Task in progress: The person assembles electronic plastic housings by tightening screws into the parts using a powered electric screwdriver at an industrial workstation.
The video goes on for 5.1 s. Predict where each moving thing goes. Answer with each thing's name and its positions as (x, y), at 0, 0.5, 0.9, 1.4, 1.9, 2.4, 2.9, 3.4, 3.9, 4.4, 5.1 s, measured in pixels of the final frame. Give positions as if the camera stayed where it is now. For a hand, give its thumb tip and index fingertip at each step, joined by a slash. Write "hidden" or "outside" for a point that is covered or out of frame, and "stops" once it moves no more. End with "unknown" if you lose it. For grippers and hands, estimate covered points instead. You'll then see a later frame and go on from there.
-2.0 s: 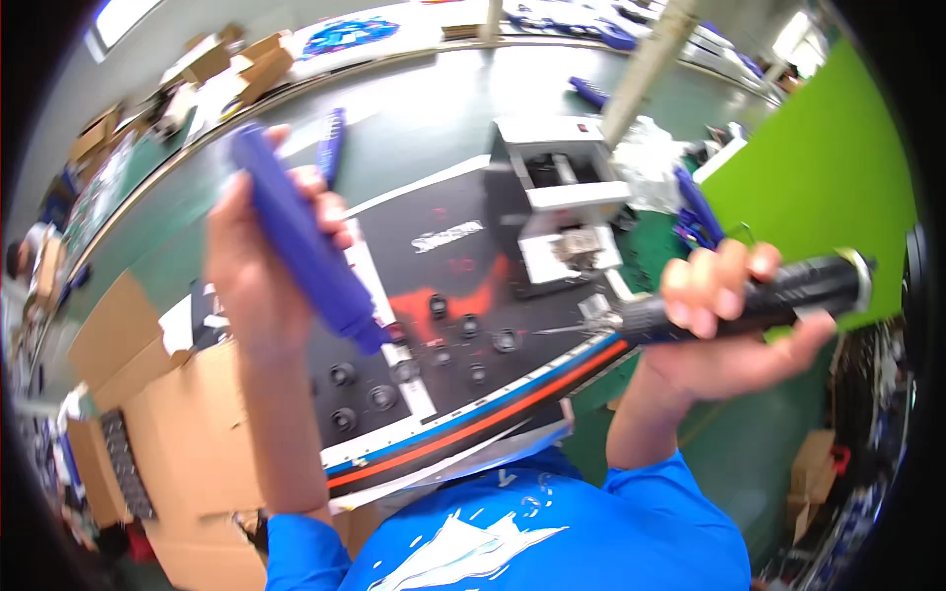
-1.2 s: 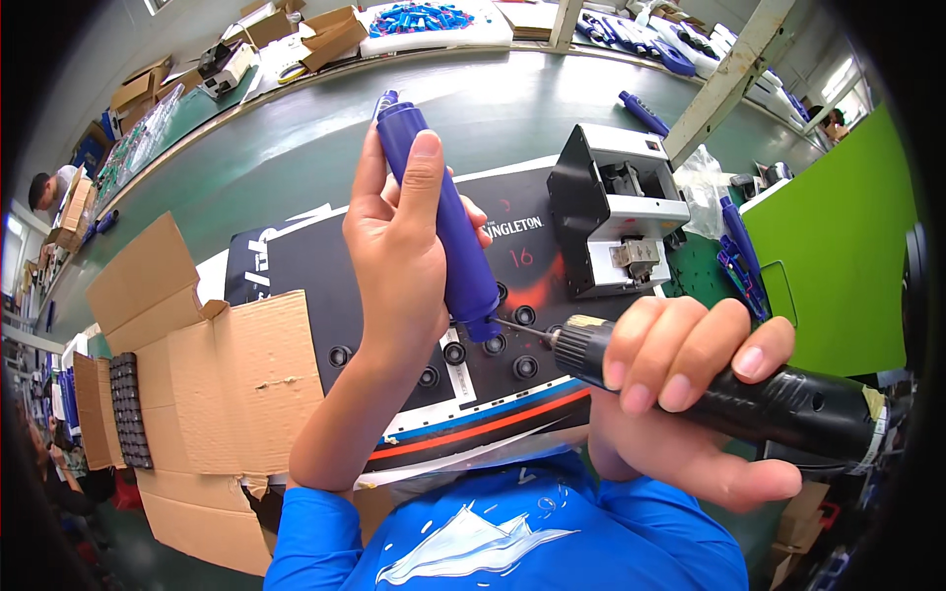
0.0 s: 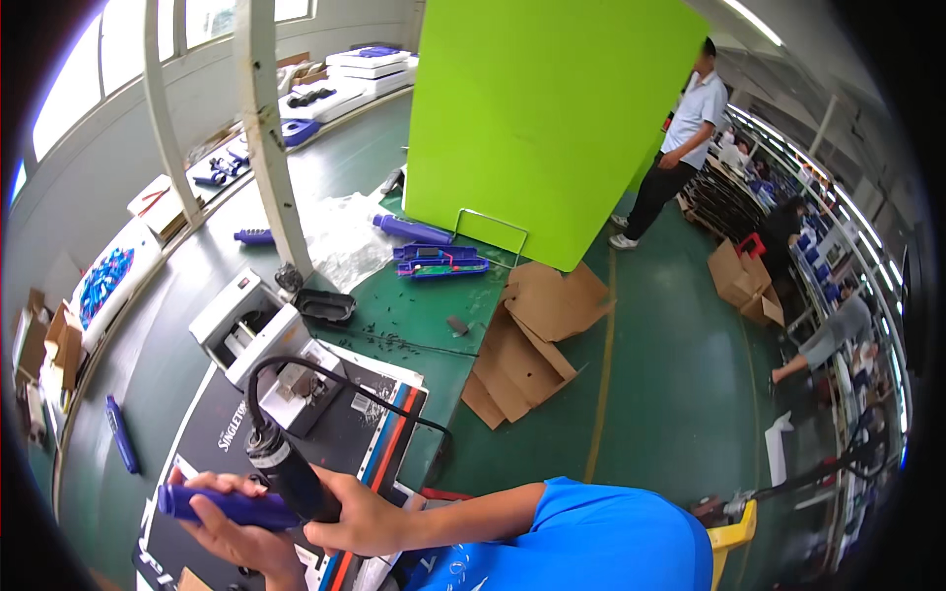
black electric screwdriver: (296, 480) (307, 466) (374, 399) (408, 386) (176, 396) (181, 491) (186, 337) (498, 359) (464, 314) (309, 288) (367, 335)
blue plastic housing: (229, 507) (237, 482) (229, 464) (261, 454) (267, 470) (258, 460) (249, 450) (127, 429) (99, 450) stops
blue plastic housing: (121, 433) (121, 433) (121, 433) (121, 433) (121, 433) (121, 433) (121, 433) (121, 433) (86, 472) (107, 506) (147, 480)
black round plastic cap: (320, 468) (320, 468) (320, 468) (320, 468) hidden hidden hidden (158, 437) (138, 424) stops
left hand: (193, 498)/(174, 467) (204, 500)/(195, 446) (232, 445)/(203, 432) (272, 430)/(250, 425) (299, 447)/(273, 441) (294, 448)/(293, 446) (269, 422)/(253, 411) (119, 410)/(106, 419) (85, 482)/(85, 501) (81, 490)/(93, 478) (112, 452)/(138, 440)
right hand: (309, 531)/(279, 484) (310, 509)/(289, 477) (358, 444)/(334, 407) (383, 436)/(367, 404) (232, 407)/(209, 372) (192, 492)/(183, 478) (192, 377)/(189, 351) (474, 352)/(480, 334) (468, 327)/(436, 301) (272, 311)/(287, 304) (445, 289)/(349, 303)

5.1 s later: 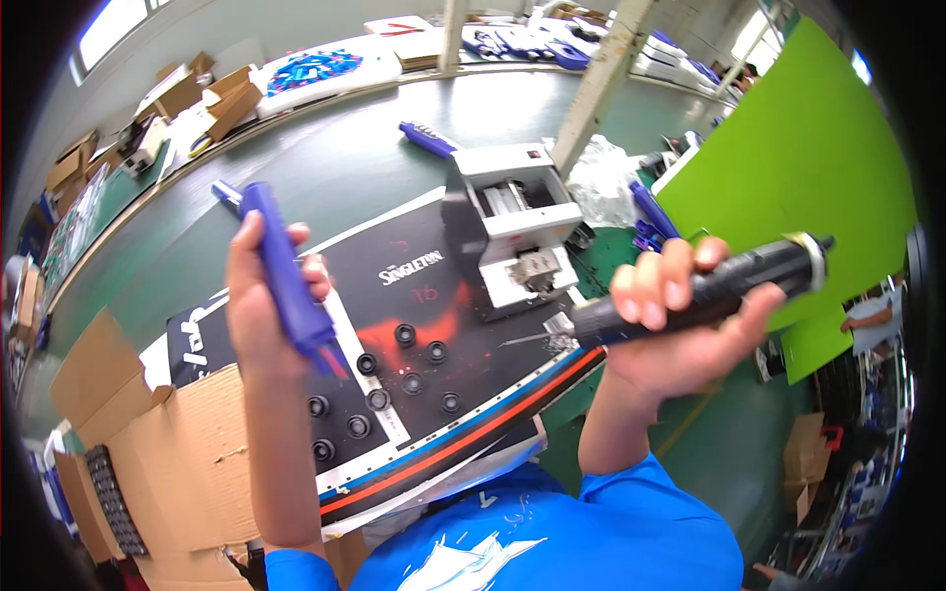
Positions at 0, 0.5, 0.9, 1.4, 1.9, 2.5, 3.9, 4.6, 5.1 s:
black electric screwdriver: (702, 291) (654, 380) (659, 393) (644, 403) (635, 407) (643, 374) (615, 360) (622, 340) (634, 317)
blue plastic housing: (287, 273) (343, 297) (342, 305) (328, 318) (342, 307) (354, 300) (331, 299) (403, 315) (413, 311)
left hand: (250, 219)/(296, 224) (305, 243)/(334, 223) (319, 237)/(339, 223) (285, 263)/(333, 221) (279, 249)/(330, 227) (298, 245)/(360, 259) (269, 260)/(317, 227) (390, 285)/(393, 283) (422, 286)/(418, 290)
right hand: (781, 303)/(712, 258) (794, 447)/(719, 338) (790, 469)/(726, 360) (766, 477)/(714, 378) (753, 486)/(694, 386) (764, 452)/(686, 343) (539, 387)/(534, 317) (582, 371)/(572, 303) (579, 345)/(577, 308)

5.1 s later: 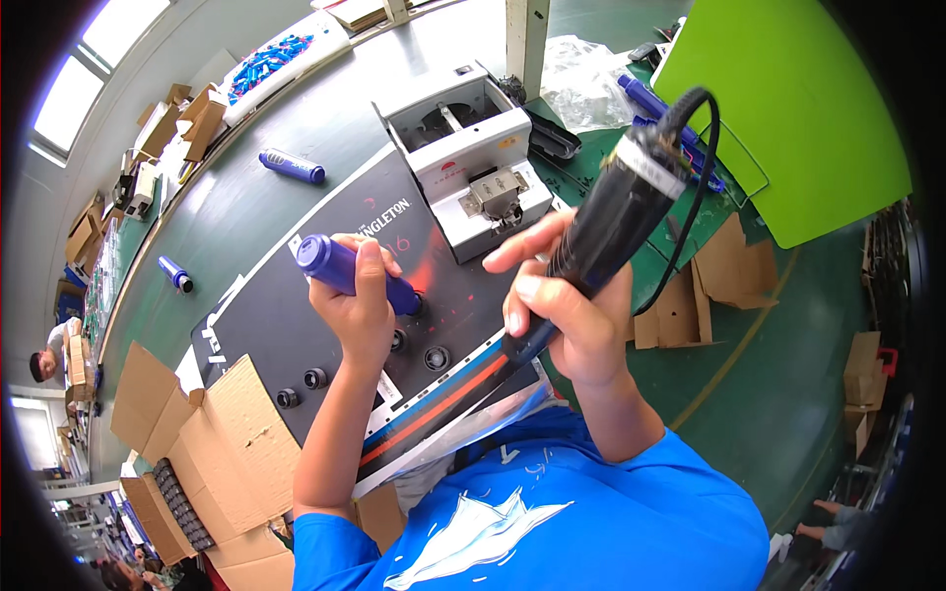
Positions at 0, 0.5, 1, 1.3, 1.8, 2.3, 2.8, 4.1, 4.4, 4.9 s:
black electric screwdriver: (599, 236) (218, 226) (241, 353) (266, 277) (745, 279) (711, 313) (705, 183) (613, 104) (586, 103) (674, 223)
blue plastic housing: (355, 273) (383, 301) (336, 237) (320, 213) (303, 188) (243, 115) stops
blue plastic housing: (293, 165) (293, 165) (293, 165) (293, 165) (293, 165) (238, 205) (107, 274) (71, 322) (90, 311) (62, 369)
black round plastic cap: (412, 303) hidden hidden hidden (343, 229) (295, 78) stops
left hand: (366, 245)/(366, 249) (418, 269)/(397, 266) (417, 305)/(399, 277) (447, 272)/(430, 258) (314, 148)/(311, 162) (264, 214)/(273, 191) (106, 251)/(145, 202) (226, 203)/(271, 180) (217, 205)/(260, 180) (229, 205)/(284, 178)
right hand: (527, 281)/(519, 236) (250, 238)/(231, 196) (263, 342)/(243, 325) (296, 260)/(266, 236) (788, 257)/(762, 255) (718, 290)/(713, 287) (718, 195)/(669, 129) (579, 90)/(568, 87) (537, 99)/(537, 119) (822, 246)/(700, 150)

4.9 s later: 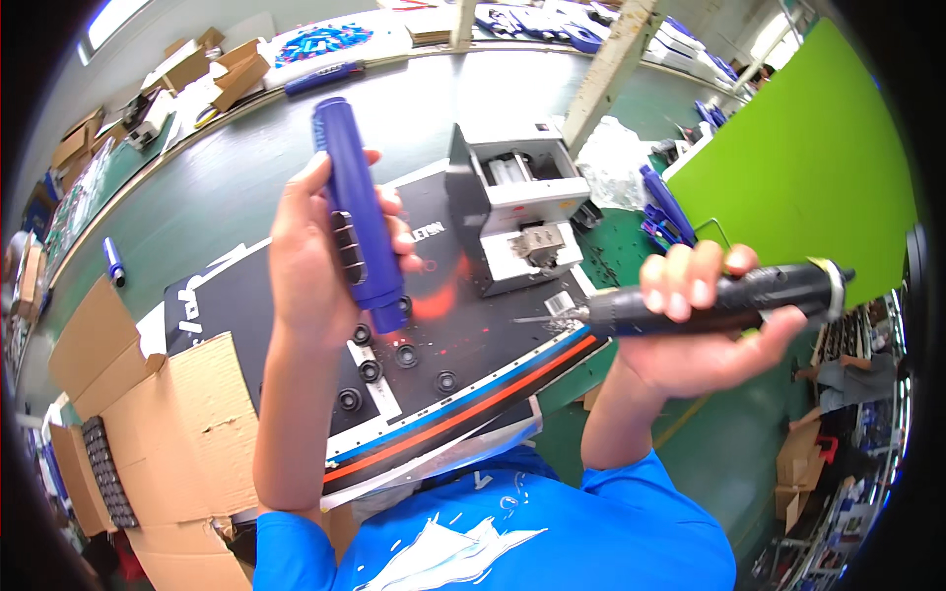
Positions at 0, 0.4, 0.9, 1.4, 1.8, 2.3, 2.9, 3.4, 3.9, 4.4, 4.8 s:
black electric screwdriver: (712, 300) (714, 358) (696, 380) (660, 437) (613, 452) (636, 394) (567, 392) (653, 393) (648, 382) (670, 353) (683, 348)
blue plastic housing: (358, 214) (358, 227) (355, 219) (356, 231) (373, 219) (458, 164) (431, 422) (406, 452) (540, 409) (542, 403) (537, 415)
left hand: (317, 160)/(378, 159) (388, 168)/(397, 187) (402, 168)/(380, 177) (404, 176)/(383, 190) (420, 174)/(396, 186) (492, 165)/(447, 158) (480, 409)/(409, 377) (391, 343)/(365, 319) (434, 327)/(408, 316) (446, 343)/(423, 315) (445, 358)/(429, 319)
right hand: (801, 326)/(744, 257) (825, 426)/(780, 319) (797, 490)/(776, 358) (707, 575)/(729, 431) (619, 589)/(643, 456) (782, 447)/(751, 389) (546, 407)/(528, 357) (621, 408)/(620, 350) (607, 398)/(616, 363) (616, 376)/(626, 340) (619, 359)/(634, 324)

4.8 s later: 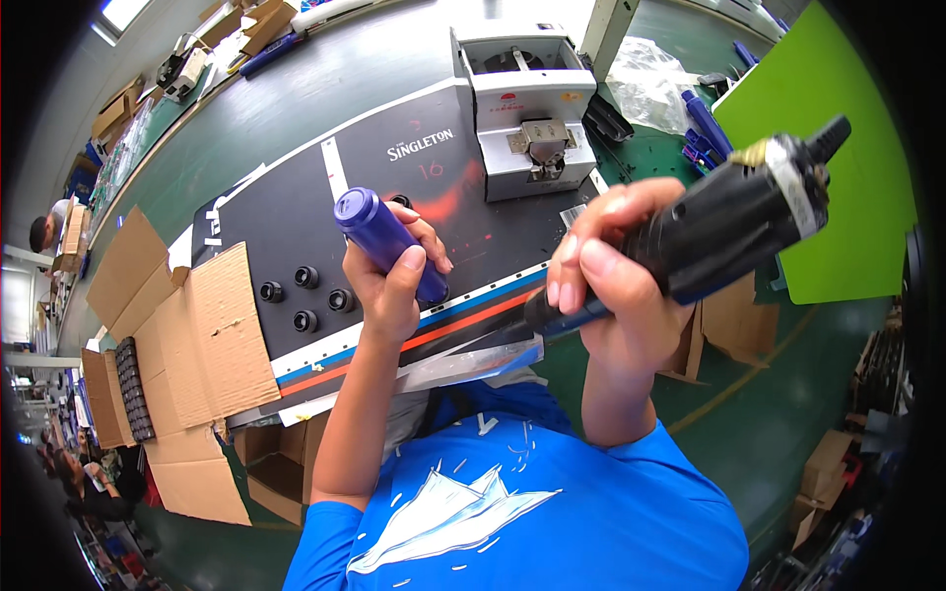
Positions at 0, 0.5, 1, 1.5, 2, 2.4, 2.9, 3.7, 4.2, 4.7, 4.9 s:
black electric screwdriver: (687, 239) (254, 183) (268, 279) (691, 211) (646, 306) (640, 285) (637, 248) (644, 258) (637, 255) (628, 245) (633, 244)
blue plastic housing: (389, 244) (432, 262) (307, 198) (134, 115) (259, 112) (212, 30) (212, 30) (265, 50) (286, 40) (186, 105) (138, 134)
black round plastic cap: (436, 295) (420, 290) (401, 283) (376, 273) (292, 130) (306, 60) (306, 60) (300, 36) (293, 9) (209, 71) (179, 96)
left hand: (419, 250)/(411, 211) (451, 249)/(440, 246) (432, 279)/(417, 285) (276, 211)/(302, 201) (260, 117)/(266, 129) (266, 186)/(268, 177) (294, 323)/(268, 272) (287, 61)/(278, 49) (280, 23)/(306, 20) (208, 93)/(245, 71) (149, 122)/(212, 112)
right hand: (594, 242)/(616, 199) (300, 184)/(289, 160) (291, 280)/(279, 260) (681, 192)/(690, 179) (631, 302)/(635, 288) (626, 279)/(630, 268) (641, 233)/(637, 207) (643, 251)/(641, 236) (636, 243)/(631, 229) (631, 227)/(631, 217) (635, 226)/(635, 217)

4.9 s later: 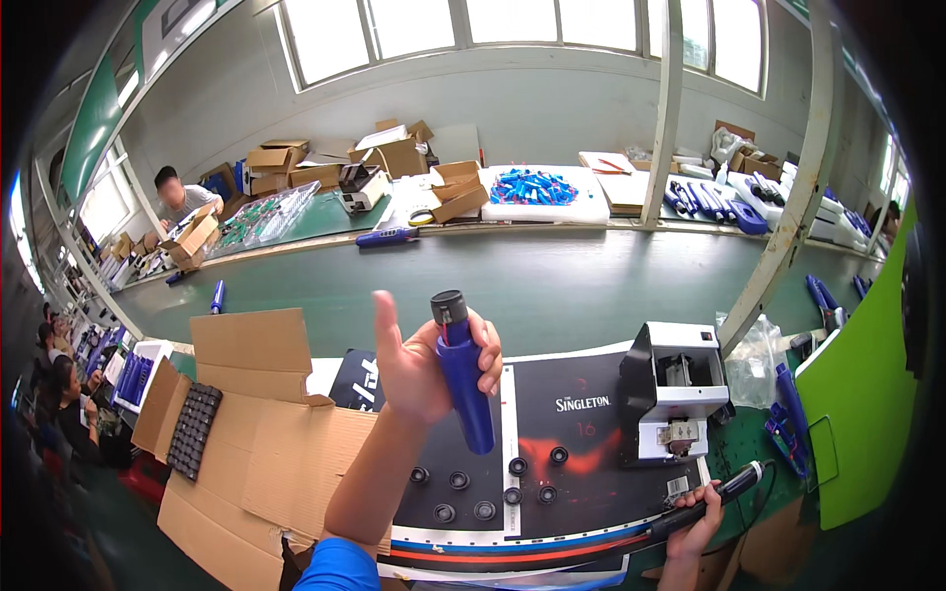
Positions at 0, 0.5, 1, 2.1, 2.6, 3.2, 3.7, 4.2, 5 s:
blue plastic housing: (464, 378) (414, 366) (422, 362) (429, 376) (428, 375) (437, 374) (440, 372) (439, 376) (441, 357)
black round plastic cap: (448, 307) (414, 313) (417, 316) (406, 316) (412, 319) (433, 306) (430, 308) (428, 322) (406, 324)
left hand: (395, 294)/(473, 343) (399, 291)/(434, 346) (396, 296)/(442, 350) (402, 295)/(426, 340) (408, 294)/(455, 313) (410, 283)/(454, 322) (420, 290)/(451, 317) (431, 311)/(444, 328) (396, 303)/(416, 323)

